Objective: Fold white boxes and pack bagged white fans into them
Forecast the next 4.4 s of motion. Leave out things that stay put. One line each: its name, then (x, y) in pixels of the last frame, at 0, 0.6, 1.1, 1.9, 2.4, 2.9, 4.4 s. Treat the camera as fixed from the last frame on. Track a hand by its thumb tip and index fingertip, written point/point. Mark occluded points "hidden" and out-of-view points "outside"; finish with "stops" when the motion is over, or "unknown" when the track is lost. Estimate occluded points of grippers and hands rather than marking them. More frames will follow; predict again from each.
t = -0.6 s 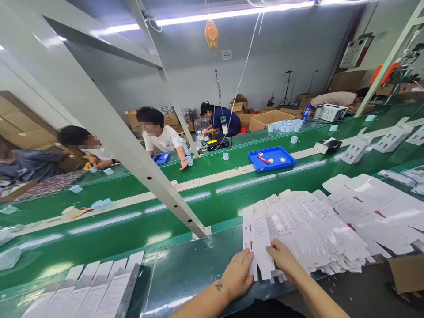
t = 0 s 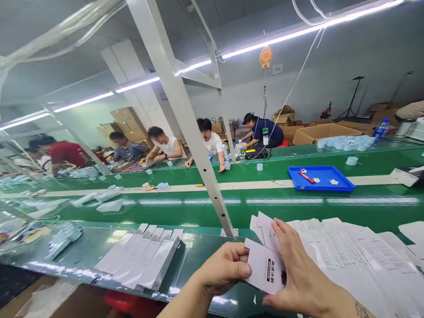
white product box: (266, 261) (267, 281) (277, 305) outside (265, 273) (253, 268) (221, 291)
left hand: (256, 274)/(263, 264) (240, 259)/(239, 250) (244, 274)/(236, 265) (247, 300)/(243, 292) (236, 271)/(246, 228) (240, 244)/(237, 231) (227, 286)/(220, 254)
right hand: (268, 295)/(274, 226) (306, 296)/(258, 231) unknown

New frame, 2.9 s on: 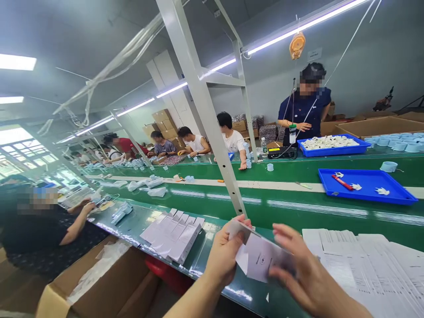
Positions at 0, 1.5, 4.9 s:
white product box: (261, 256) (234, 269) (196, 240)
left hand: (252, 234)/(251, 223) (238, 268)/(233, 240) (289, 292)/(272, 247)
right hand: (270, 278)/(270, 234) (236, 287)/(235, 244) unknown

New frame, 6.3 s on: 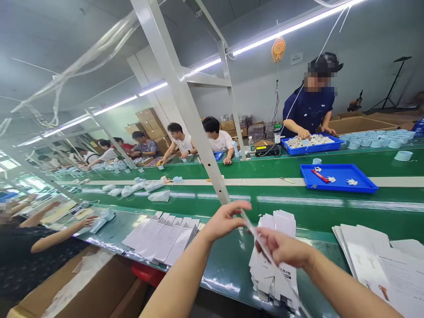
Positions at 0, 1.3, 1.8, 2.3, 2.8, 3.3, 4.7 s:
white product box: (270, 258) (280, 280) (269, 275) (265, 277) (260, 253) (259, 261) (205, 258)
left hand: (249, 224)/(250, 214) (261, 258)/(258, 258) (257, 312)/(276, 294) (260, 268)/(258, 245) (252, 243)/(248, 224) (246, 240)/(248, 226) (188, 243)/(202, 232)
right hand: (282, 269)/(251, 238) (282, 281)/(263, 257) outside/(259, 239) outside/(260, 238) (269, 283)/(257, 261) (260, 277)/(259, 233) (203, 294)/(206, 239)

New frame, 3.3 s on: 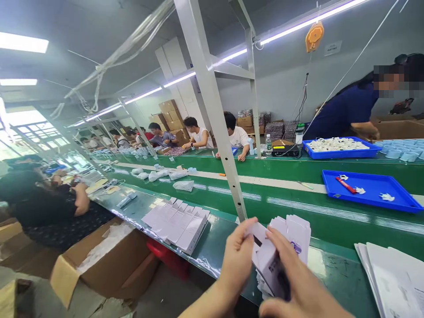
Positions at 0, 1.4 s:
white product box: (268, 261) (214, 247)
left hand: (256, 238)/(259, 224) (199, 230)/(212, 222)
right hand: (267, 276)/(270, 233) (210, 281)/(216, 230)

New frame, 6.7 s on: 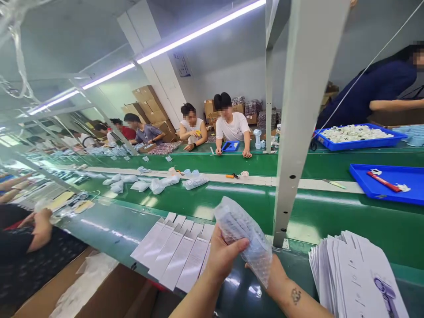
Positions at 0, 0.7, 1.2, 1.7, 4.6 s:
white product box: hidden (262, 299) outside (283, 311) (317, 200)
stack of flat white box blanks: (358, 283) (358, 283) (358, 283) (358, 283) outside
white fan in bubble bag: (244, 237) (237, 231) (261, 279) (276, 290) (252, 237)
left hand: (247, 240)/(235, 223) (246, 239)/(229, 226) (260, 299)/(257, 270) (270, 309)/(278, 289) (336, 316)/(325, 298)
right hand: (250, 263)/(240, 256) (259, 258)/(254, 232) (278, 306)/(262, 269) (294, 317)/(274, 273) outside

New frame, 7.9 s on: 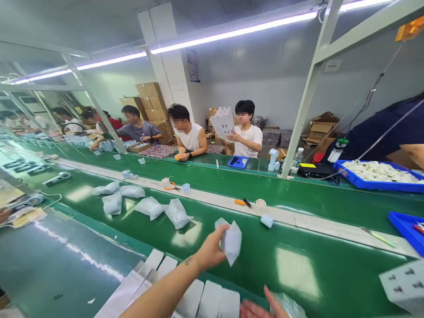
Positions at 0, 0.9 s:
white fan in bubble bag: (290, 307) outside
white fan in bubble bag: (230, 240) outside
left hand: (231, 254)/(233, 232) outside
right hand: (261, 282)/(244, 294) outside

